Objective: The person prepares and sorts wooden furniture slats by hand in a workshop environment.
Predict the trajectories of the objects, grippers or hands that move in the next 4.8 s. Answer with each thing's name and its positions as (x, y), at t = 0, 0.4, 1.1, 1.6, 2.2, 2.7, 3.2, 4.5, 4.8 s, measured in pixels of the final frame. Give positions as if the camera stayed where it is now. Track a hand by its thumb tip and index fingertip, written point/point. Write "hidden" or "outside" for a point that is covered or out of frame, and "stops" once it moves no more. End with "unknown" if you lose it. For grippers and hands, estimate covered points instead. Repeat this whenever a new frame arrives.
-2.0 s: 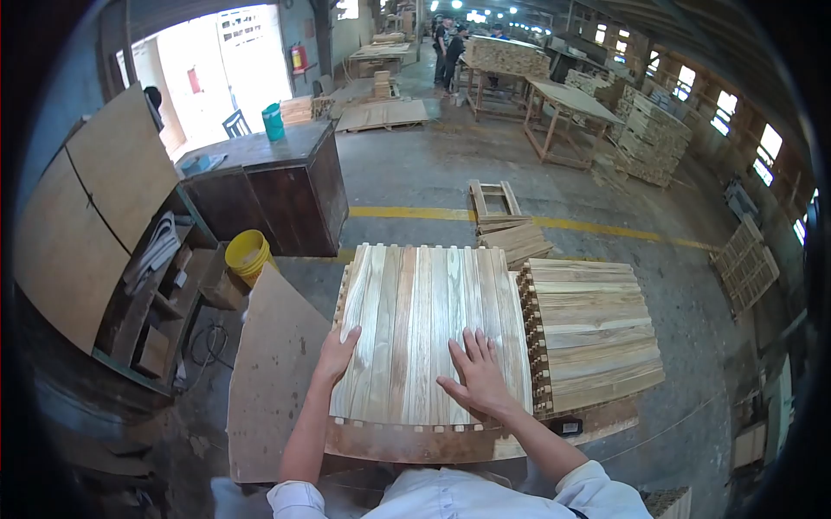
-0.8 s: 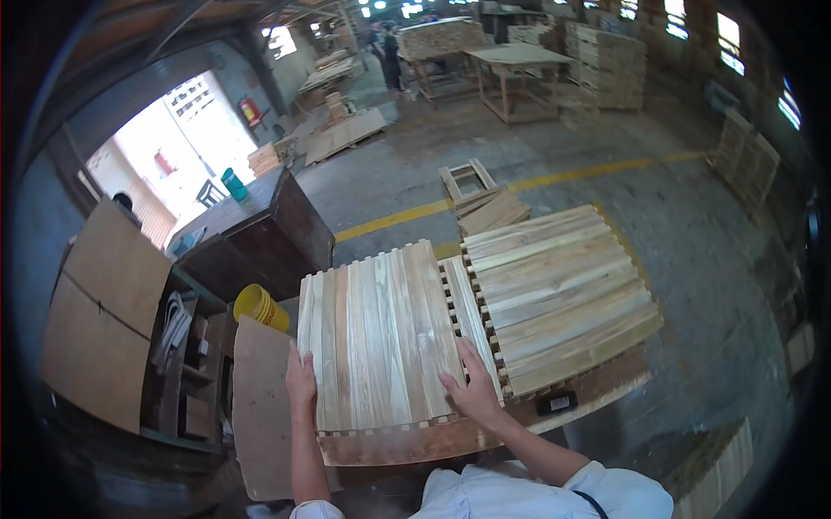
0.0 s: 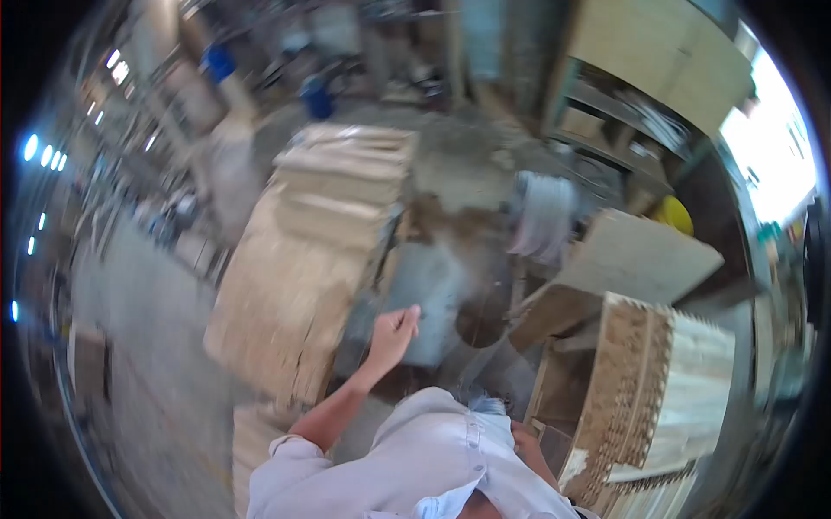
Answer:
bundle of wooden slats with drilled holes: hidden hidden (317, 222) (313, 240) (304, 246) (301, 258) (304, 266) (300, 253) (305, 261)
left hand: (416, 311)/(415, 333) (307, 358)/(319, 363) (319, 305)/(331, 307) (344, 259)/(333, 265) (321, 288)/(313, 295) (338, 308)/(332, 314) (333, 303)/(328, 312) (335, 293)/(316, 298) (331, 289)/(311, 299)
right hand: (498, 432)/(500, 432) (420, 351)/(424, 349) (368, 231)/(376, 235) (356, 258)/(361, 266) (353, 262)/(360, 266) (342, 275)/(346, 277) (345, 295)/(353, 286) (343, 253)/(341, 256) (349, 279)/(343, 287)

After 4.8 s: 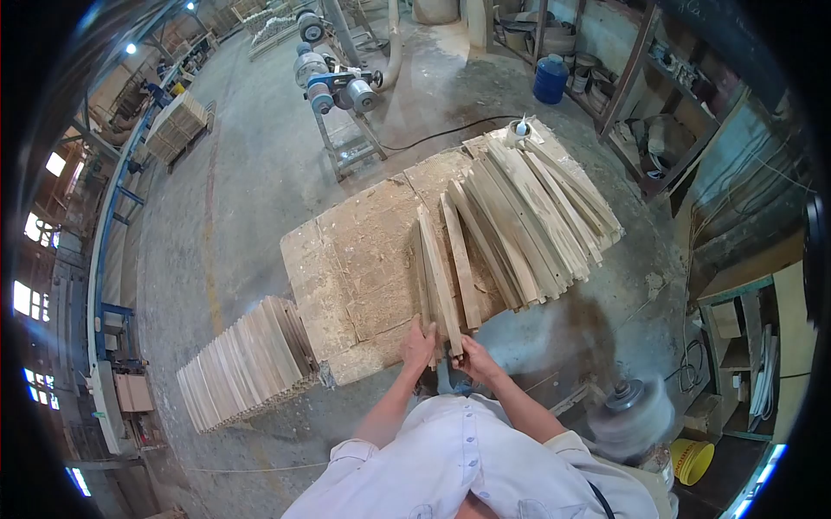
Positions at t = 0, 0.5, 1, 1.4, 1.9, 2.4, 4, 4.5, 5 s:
bundle of wooden slats with drilled holes: (438, 279) (433, 281) (435, 279) (437, 280) (429, 282) (435, 284) hidden hidden (515, 362)
left hand: (438, 327)/(413, 313) (452, 320)/(430, 298) stops
right hand: (461, 337)/(450, 338) (456, 340)/(444, 350) (466, 338)/(481, 339) (454, 352)/(470, 345) (469, 324)/(486, 315) (469, 344)/(465, 336) unknown

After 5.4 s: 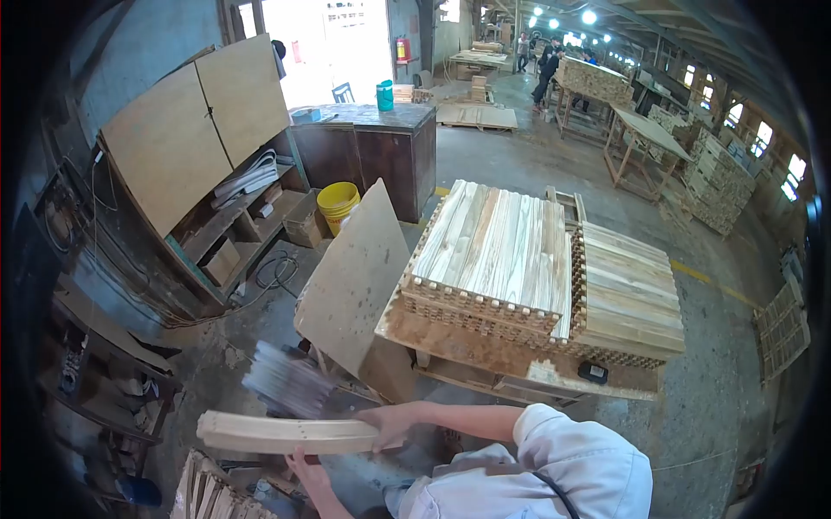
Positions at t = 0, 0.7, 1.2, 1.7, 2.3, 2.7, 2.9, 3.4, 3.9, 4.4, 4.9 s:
bundle of wooden slats with drilled holes: (288, 435) (274, 368) (294, 389) (309, 402) (304, 391) (309, 395) (302, 393) (318, 401) (316, 393) (288, 379) (338, 404)
left hand: (295, 449)/(285, 438) (296, 401)/(318, 390) (289, 410)/(315, 394) (293, 410)/(303, 402) (319, 391)/(286, 385) (306, 373)/(275, 367) (296, 369)/(266, 364) (312, 384)/(283, 376) (312, 377)/(281, 371) (283, 363)/(257, 357) (340, 388)/(306, 383)
right hand: (377, 453)/(351, 424) (322, 411)/(330, 382) (347, 438)/(356, 404) (374, 445)/(371, 408) (342, 421)/(340, 425) (352, 424)/(351, 433) (344, 419)/(339, 424) (362, 430)/(364, 433) (361, 423)/(365, 425) (325, 406)/(335, 409) (387, 431)/(389, 434)

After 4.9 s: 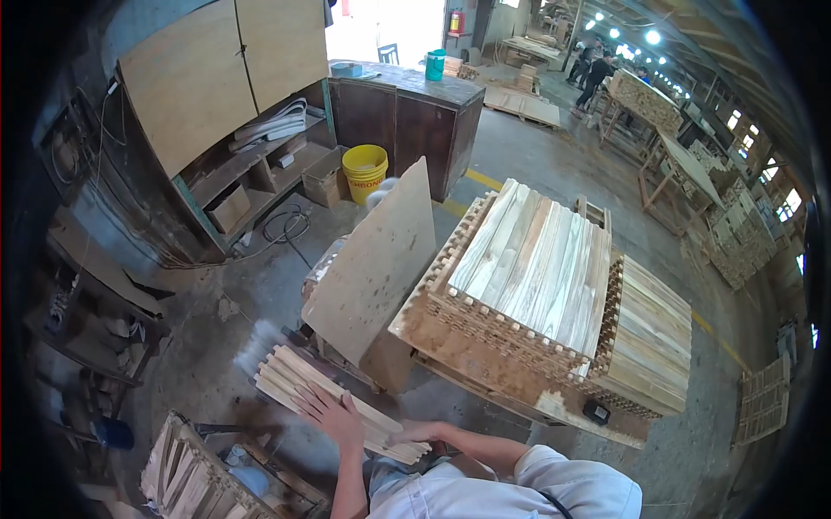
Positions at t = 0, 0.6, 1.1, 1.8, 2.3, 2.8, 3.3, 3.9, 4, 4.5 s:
bundle of wooden slats with drilled holes: (338, 407) (296, 378) (312, 392) (336, 407) (298, 378) (319, 397) (311, 399) (324, 406) (320, 403) (295, 379)
left hand: (344, 393)/(307, 383) (294, 345)/(264, 335) (311, 368)/(276, 359) (342, 390)/(305, 382) unknown
right hand: (386, 443)/(385, 440) (333, 403)/(320, 424) (353, 424)/(352, 429) (385, 442)/(388, 442) (333, 401)/(322, 421) (362, 424)/(359, 436) (367, 432)/(365, 425) (383, 440)/(381, 441) (379, 436)/(375, 445) (324, 398)/(316, 422)

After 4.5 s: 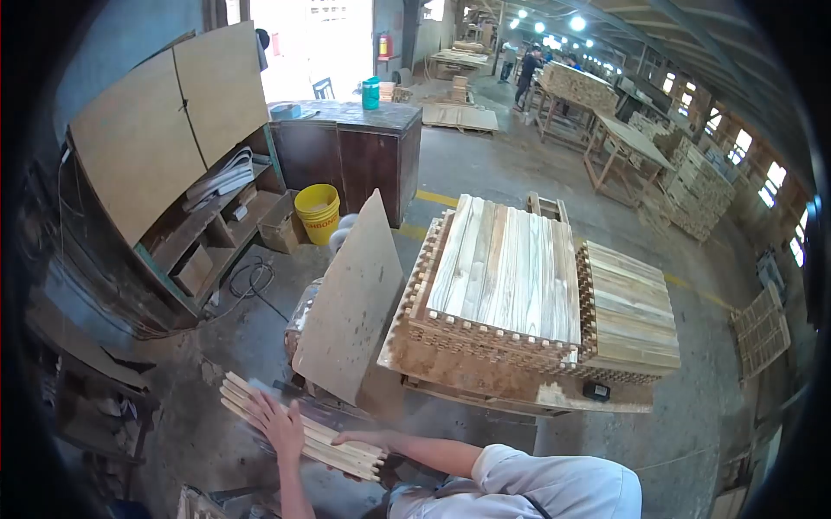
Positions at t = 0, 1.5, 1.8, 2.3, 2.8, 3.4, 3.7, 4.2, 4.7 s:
bundle of wooden slats with drilled holes: (301, 429) (396, 311) (341, 387) (330, 442) (303, 429) (293, 425) (342, 444) (316, 433) (316, 433)
left hand: (295, 406)/(261, 395) (427, 342)/(387, 321) (379, 398)/(344, 392) (346, 443)/(304, 444) (303, 416)/(269, 407) (293, 413)/(261, 405) (349, 436)/(312, 430) (299, 414)/(268, 409) (303, 405)/(269, 402)
right hand: (335, 441)/(332, 467) (491, 448)/(489, 444) (414, 448)/(414, 404) (385, 476)/(380, 470) (349, 458)/(347, 458) (341, 454)/(346, 452) (396, 471)/(397, 468) (366, 461)/(375, 458) (370, 456)/(369, 464)

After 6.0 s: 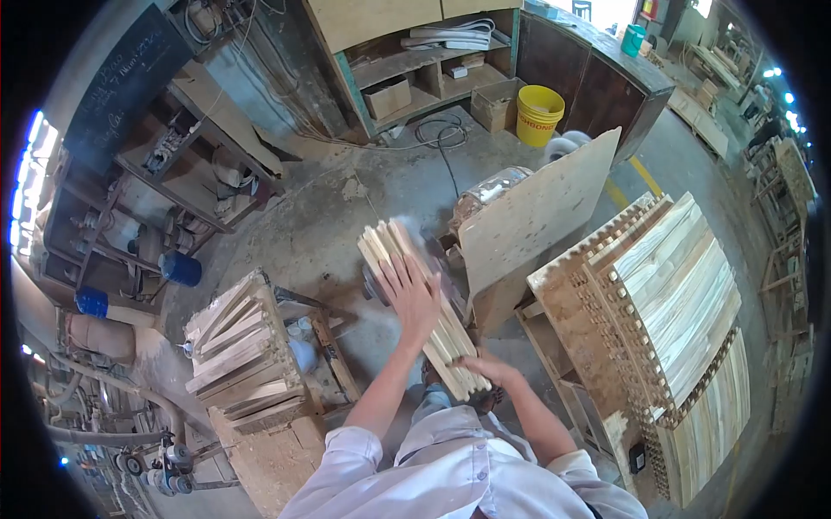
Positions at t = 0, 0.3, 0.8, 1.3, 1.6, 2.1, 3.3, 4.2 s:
bundle of wooden slats with drilled holes: (422, 309) (440, 333) (415, 283) (463, 354) (563, 360) (691, 303) (685, 301) (697, 311)
left hand: (437, 277)/(405, 257) (461, 311)/(425, 285) (419, 242)/(394, 220) (448, 310)/(408, 290) (538, 309)/(492, 274) (644, 187)/(654, 197) (652, 209)/(652, 209) (646, 208)/(649, 214)
right hand: (455, 364)/(451, 360) (474, 392)/(467, 393) (437, 326)/(424, 333) (487, 396)/(479, 396) (589, 440)/(587, 402) (689, 378)/(717, 355) unknown

